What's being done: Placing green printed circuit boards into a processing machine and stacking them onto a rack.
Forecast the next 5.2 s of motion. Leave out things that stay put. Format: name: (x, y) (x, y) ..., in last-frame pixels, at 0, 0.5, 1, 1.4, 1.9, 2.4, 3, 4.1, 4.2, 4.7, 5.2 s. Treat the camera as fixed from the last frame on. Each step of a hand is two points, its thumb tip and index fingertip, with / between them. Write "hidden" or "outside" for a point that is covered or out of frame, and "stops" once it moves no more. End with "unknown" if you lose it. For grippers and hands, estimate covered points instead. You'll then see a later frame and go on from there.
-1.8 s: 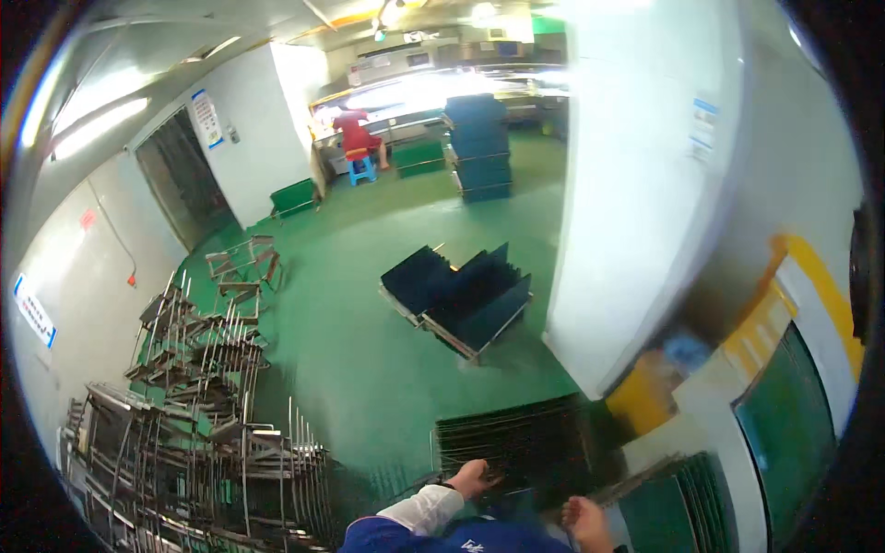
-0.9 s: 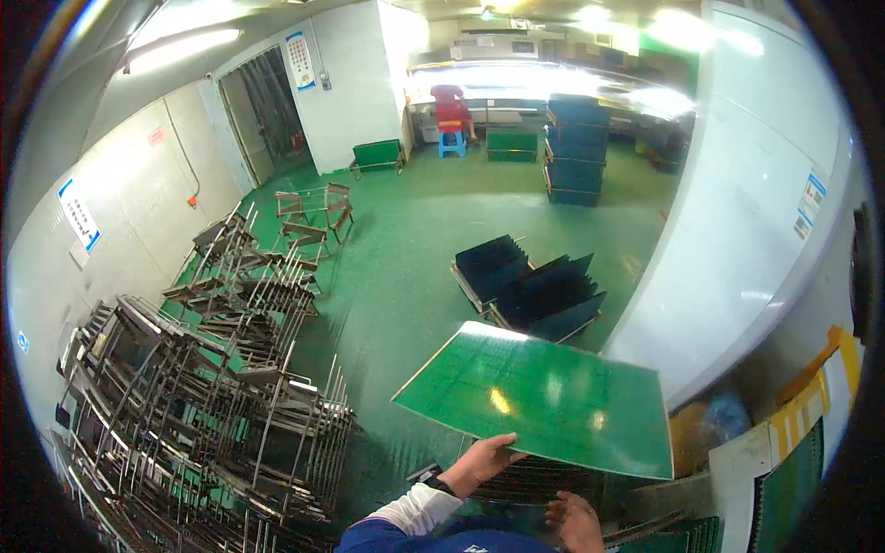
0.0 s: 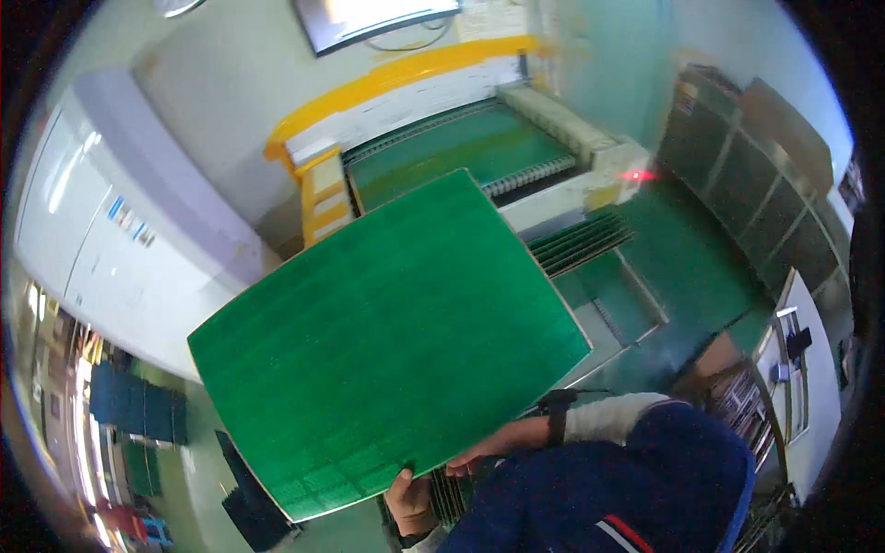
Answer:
green circuit board panel: (387, 346) (522, 274) (534, 261) (528, 260) (512, 249) (510, 239) (517, 225) (509, 220) (509, 219) (507, 216) (511, 209)
left hand: (404, 475)/(405, 456) (503, 383)/(503, 375) (519, 343)/(522, 338) (519, 352)/(516, 339) (506, 329)/(512, 324) (481, 343)/(487, 332) (465, 340)/(471, 328) (454, 362)/(455, 352) (456, 369)/(456, 361) (447, 420)/(433, 421) (450, 432)/(432, 431)
right hand: (454, 465)/(449, 472) (552, 377)/(537, 387) (570, 341)/(558, 342) (570, 351)/(554, 344) (558, 312)/(552, 325) (554, 294)/(546, 306) (547, 284)/(544, 297) (539, 272)/(533, 284) (538, 272)/(533, 284) (534, 267)/(529, 278) (532, 259)/(529, 271)

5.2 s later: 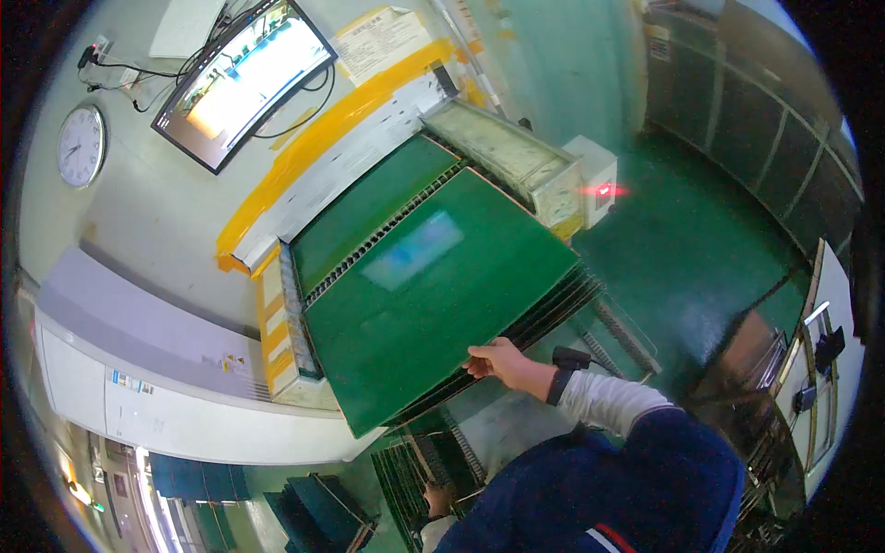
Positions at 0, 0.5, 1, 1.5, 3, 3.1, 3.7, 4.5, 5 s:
green circuit board panel: (431, 296) (420, 296) (417, 291) (414, 288) (399, 284) (406, 279) (396, 275) (371, 254) (371, 254)
right hand: (465, 350)/(465, 363) (460, 346)/(459, 359) (451, 338)/(450, 352) (448, 337)/(448, 344) (436, 323)/(437, 332) (440, 320)/(440, 329) (429, 314)/(430, 322) (450, 355)/(451, 358) (487, 397)/(477, 389)

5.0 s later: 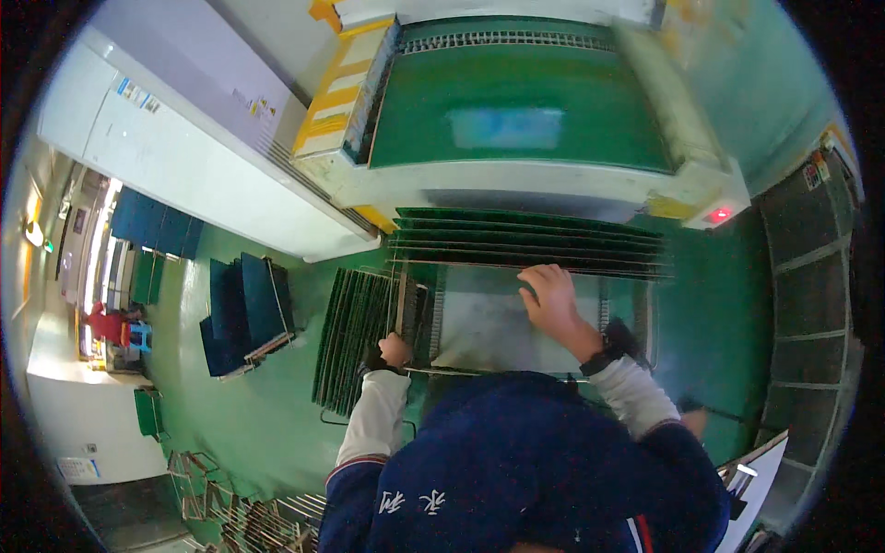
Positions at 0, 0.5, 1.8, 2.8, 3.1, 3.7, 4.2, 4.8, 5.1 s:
green circuit board panel: (523, 267) (523, 267) (523, 273) (531, 291) (521, 298) (546, 89) (524, 246) (507, 217) (525, 202)
right hand: (524, 293)/(521, 278) (515, 300)/(512, 282) (512, 275)/(515, 272) (508, 279)/(515, 276) (515, 270)/(525, 265) (661, 263)/(657, 231) (559, 322)/(563, 302) (565, 296)/(563, 286) (558, 274)/(560, 269)

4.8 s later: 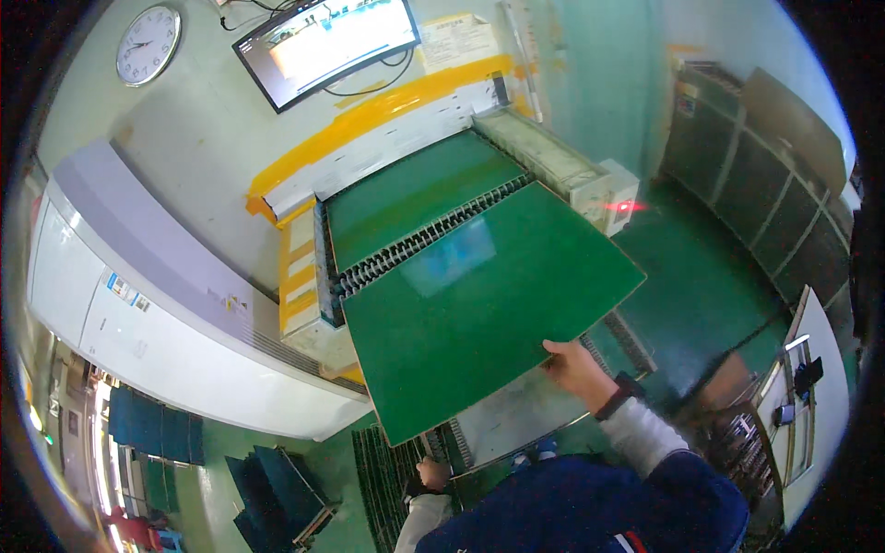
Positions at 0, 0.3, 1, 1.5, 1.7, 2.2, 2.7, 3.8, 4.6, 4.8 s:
green circuit board panel: (481, 304) (489, 291) (475, 286) (474, 279) (482, 275) (479, 270) (483, 262) (459, 259) (458, 219) (458, 219)
left hand: (444, 454)/(437, 455) (447, 462)/(438, 460) (447, 465)/(437, 463) (450, 466)/(436, 466) (453, 462)/(437, 462) (451, 456)/(438, 459) (449, 459)/(436, 462) (446, 463)/(435, 462) (432, 448)/(417, 445) (437, 432)/(428, 425)
right hand: (554, 342)/(549, 337) (541, 331)/(541, 328) (524, 321)/(520, 324) (519, 313)/(517, 317) (522, 309)/(520, 313) (518, 301)/(517, 307) (512, 296)/(512, 302) (499, 281)/(500, 287) (653, 352)/(646, 351) (690, 341)/(684, 340)

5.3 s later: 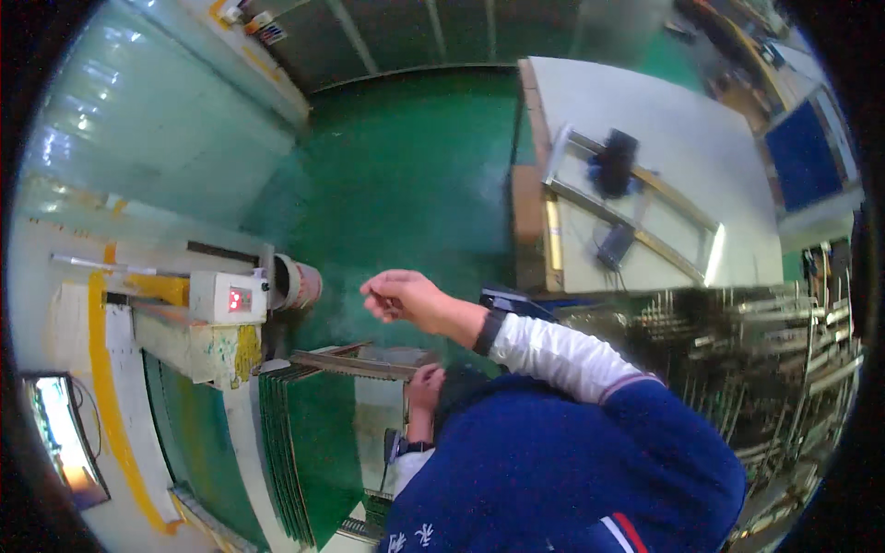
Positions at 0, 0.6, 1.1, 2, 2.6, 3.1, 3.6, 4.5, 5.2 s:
translucent plastic strip curtain: (159, 131) (159, 131) (159, 131) (127, 149) (124, 182) (124, 196) (128, 172) (137, 155) (154, 167)
left hand: (439, 373)/(435, 367) (426, 242)/(426, 245) (349, 208)/(354, 214) (289, 222)/(298, 225) (319, 233)/(322, 240) (285, 200)/(289, 206) (287, 189)/(294, 192) (331, 210)/(336, 207) (326, 226)/(330, 226)
right hand: (375, 284)/(370, 291) (331, 179)/(329, 188) (290, 117)/(287, 124) (179, 144)/(180, 148) (157, 170)/(150, 167) (152, 173)/(151, 175) (168, 163)/(166, 164) (179, 155)/(181, 155) (190, 162)/(193, 163)

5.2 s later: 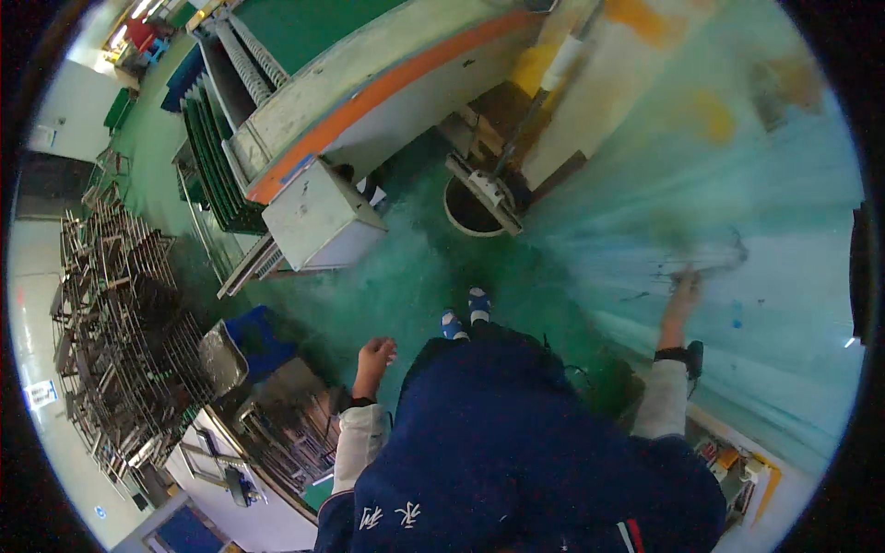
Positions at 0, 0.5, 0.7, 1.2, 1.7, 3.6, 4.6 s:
translucent plastic strip curtain: (712, 256) (703, 265) (648, 286) stops
left hand: (388, 342)/(393, 342) (373, 358)/(376, 357) (331, 366)/(336, 365) (278, 380)/(284, 377) (173, 326)/(174, 321) (34, 246)/(32, 246) unknown
right hand: (686, 271)/(684, 270) (658, 304)/(658, 301) (582, 326)/(578, 329) (299, 310)/(302, 307) (204, 190)/(201, 175) (218, 152)/(227, 146) (218, 158)/(224, 162)

